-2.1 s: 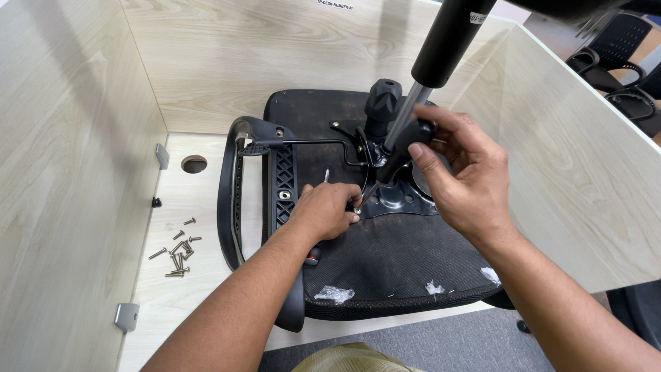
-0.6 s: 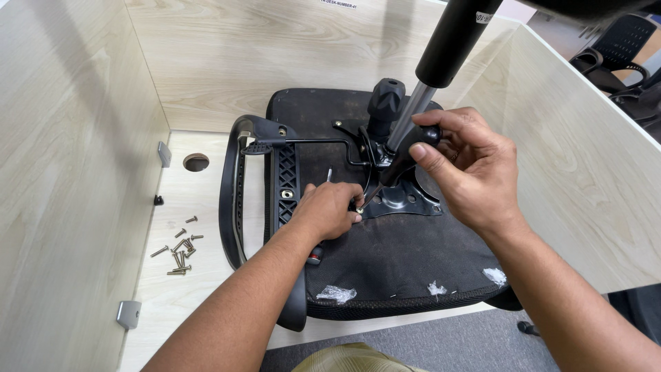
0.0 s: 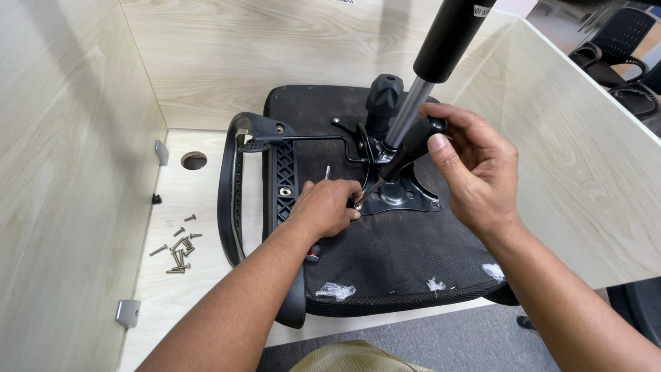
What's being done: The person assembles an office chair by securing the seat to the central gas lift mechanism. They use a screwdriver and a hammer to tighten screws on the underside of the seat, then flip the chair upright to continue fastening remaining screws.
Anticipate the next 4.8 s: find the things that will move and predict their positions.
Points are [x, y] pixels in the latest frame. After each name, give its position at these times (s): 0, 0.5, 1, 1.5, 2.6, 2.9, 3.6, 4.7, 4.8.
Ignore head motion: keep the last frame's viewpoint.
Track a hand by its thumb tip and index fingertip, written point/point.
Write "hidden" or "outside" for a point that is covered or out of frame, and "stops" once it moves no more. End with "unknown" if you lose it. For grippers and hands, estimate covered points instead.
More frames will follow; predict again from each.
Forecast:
black-handled screwdriver: [401, 158] [404, 161] [402, 157] [406, 160] [453, 195] [467, 207] [446, 202] [444, 196] [445, 194]
left hand: [359, 217]/[358, 204] [359, 217]/[358, 205] [359, 217]/[358, 206] [360, 218]/[359, 206] [364, 215]/[355, 211] [359, 209]/[342, 217] [364, 214]/[354, 210] [370, 215]/[350, 205] [364, 212]/[354, 205]
right hand: [433, 142]/[430, 114] [421, 144]/[433, 119] [430, 142]/[435, 109] [425, 147]/[433, 109] [474, 205]/[503, 207] [477, 217]/[509, 223] [435, 224]/[442, 207] stops

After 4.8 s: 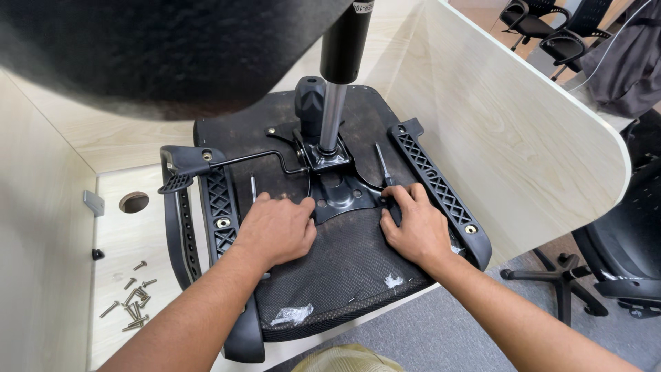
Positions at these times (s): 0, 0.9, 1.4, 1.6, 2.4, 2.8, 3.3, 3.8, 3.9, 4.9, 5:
black office chair seat with armrests and gas lift: [336, 191] [336, 191] [336, 191] [336, 191] [318, 199] [316, 196] [326, 192] stops
black-handled screwdriver: [388, 184] [388, 186] [386, 188] [388, 189] [425, 184] [421, 189] [440, 184] [432, 189] [432, 190] [428, 193] [428, 194]
left hand: [312, 221]/[302, 216] [310, 212]/[299, 205] [298, 190]/[289, 197] [296, 163]/[310, 177] [308, 152]/[263, 161] [333, 140]/[280, 134] [323, 133]/[309, 137] [326, 135]/[310, 136] [327, 134]/[309, 136] [329, 220]/[338, 209] [329, 219]/[341, 205]
right hand: [383, 212]/[385, 194] [383, 213]/[385, 196] [382, 215]/[383, 198] [382, 215]/[383, 197] [426, 200]/[435, 181] [425, 210]/[433, 191] [442, 201]/[446, 182] [434, 208]/[440, 189] stops

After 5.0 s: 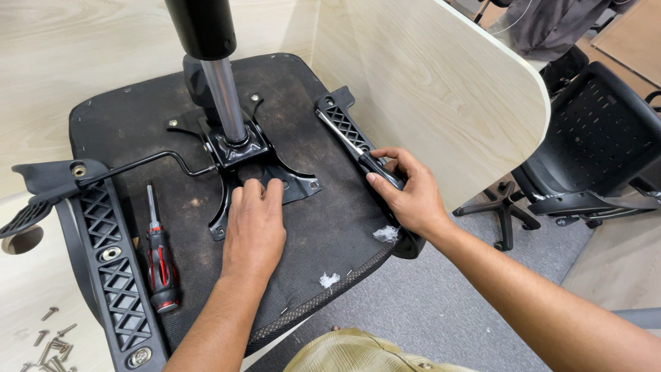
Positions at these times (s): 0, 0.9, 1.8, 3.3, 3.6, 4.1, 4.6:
black office chair seat with armrests and gas lift: [256, 177] [256, 181] [276, 181] [281, 172] stops
black-handled screwdriver: [365, 160] [366, 159] [333, 77] outside outside outside [283, 6]
left hand: [265, 209]/[276, 190] [257, 183]/[256, 183] [233, 170]/[228, 160] [282, 133]/[233, 90] [281, 133]/[229, 92] [281, 139]/[229, 123] [278, 137]/[232, 127]
right hand: [369, 178]/[373, 157] [371, 178]/[376, 155] [341, 71]/[352, 54] outside outside outside outside

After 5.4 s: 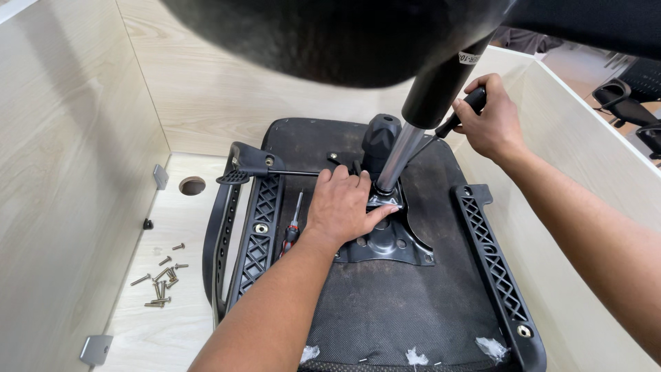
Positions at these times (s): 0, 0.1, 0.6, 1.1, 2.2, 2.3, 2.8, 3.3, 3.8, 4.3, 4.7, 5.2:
black-handled screwdriver: [447, 127] [448, 125] [467, 106] [467, 105] [466, 102] [462, 105] [445, 105] [428, 105] [410, 105] [413, 105] [413, 94] [446, 128]
right hand: [457, 103]/[473, 92] [456, 99]/[472, 91] [446, 98]/[449, 101] [446, 103]/[446, 101] [447, 103]/[459, 91] [439, 104]/[450, 91] [406, 108]/[416, 91] [405, 114]/[412, 102] [395, 99]/[412, 86] [403, 95]/[415, 83] [402, 103]/[410, 89] [459, 113]/[471, 105]

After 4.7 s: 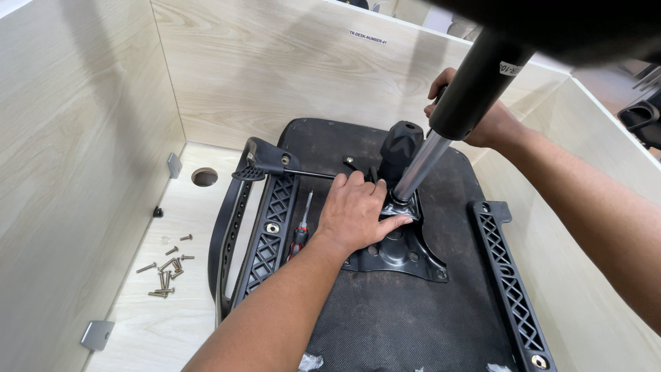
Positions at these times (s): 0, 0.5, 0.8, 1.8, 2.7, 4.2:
black office chair seat with armrests and gas lift: [393, 250] [393, 250] [393, 250] [393, 250] [376, 250] [371, 249]
black-handled screwdriver: [436, 105] [466, 142] [492, 179] [462, 294] [248, 230] [294, 234]
left hand: [410, 224]/[377, 194] [406, 224]/[374, 196] [395, 212]/[370, 200] [411, 258]/[398, 292] [270, 245]/[236, 247] [308, 256]/[277, 242]
right hand: [424, 114]/[433, 101] [481, 129]/[494, 121] [523, 174]/[529, 173] [485, 316]/[495, 315] [481, 284]/[468, 276] [481, 287]/[458, 303]

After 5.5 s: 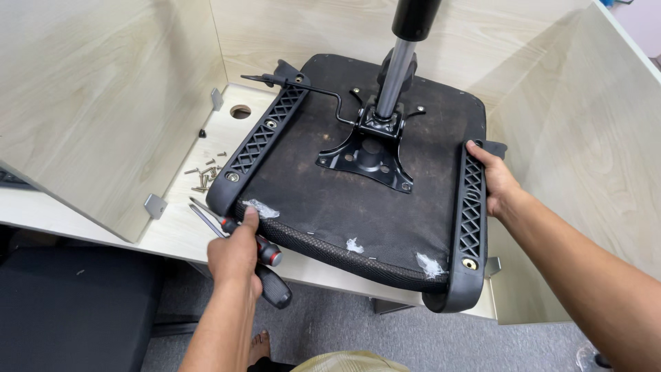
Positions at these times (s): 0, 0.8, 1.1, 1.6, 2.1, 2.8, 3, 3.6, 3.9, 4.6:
black office chair seat with armrests and gas lift: [370, 157] [361, 153] [356, 160] [340, 154] [318, 157] [317, 168] [324, 165] stops
black-handled screwdriver: [248, 262] [240, 240] [228, 233] [197, 208] [165, 189] [367, 193] [394, 175] [415, 168] [405, 168] [378, 146]
red and black screwdriver: [236, 231] [221, 218] [204, 217] [201, 189] [192, 164] [441, 166] [469, 137] [471, 121] [483, 115] [506, 107]
left hand: [250, 208]/[252, 224] [244, 198]/[243, 206] [233, 192]/[232, 195] [211, 175]/[207, 184] [193, 163]/[177, 181] [404, 197]/[387, 203] [434, 162]/[417, 172] [423, 128]/[426, 156] [414, 133]/[417, 156] [397, 129]/[387, 139]
right hand: [466, 140]/[453, 156] [470, 152]/[459, 160] [471, 168]/[459, 173] [459, 169]/[442, 175] [433, 179]/[415, 201] [456, 199]/[449, 238] [480, 181]/[453, 196] [437, 166]/[432, 155] [471, 150]/[448, 145] [529, 105]/[498, 121]

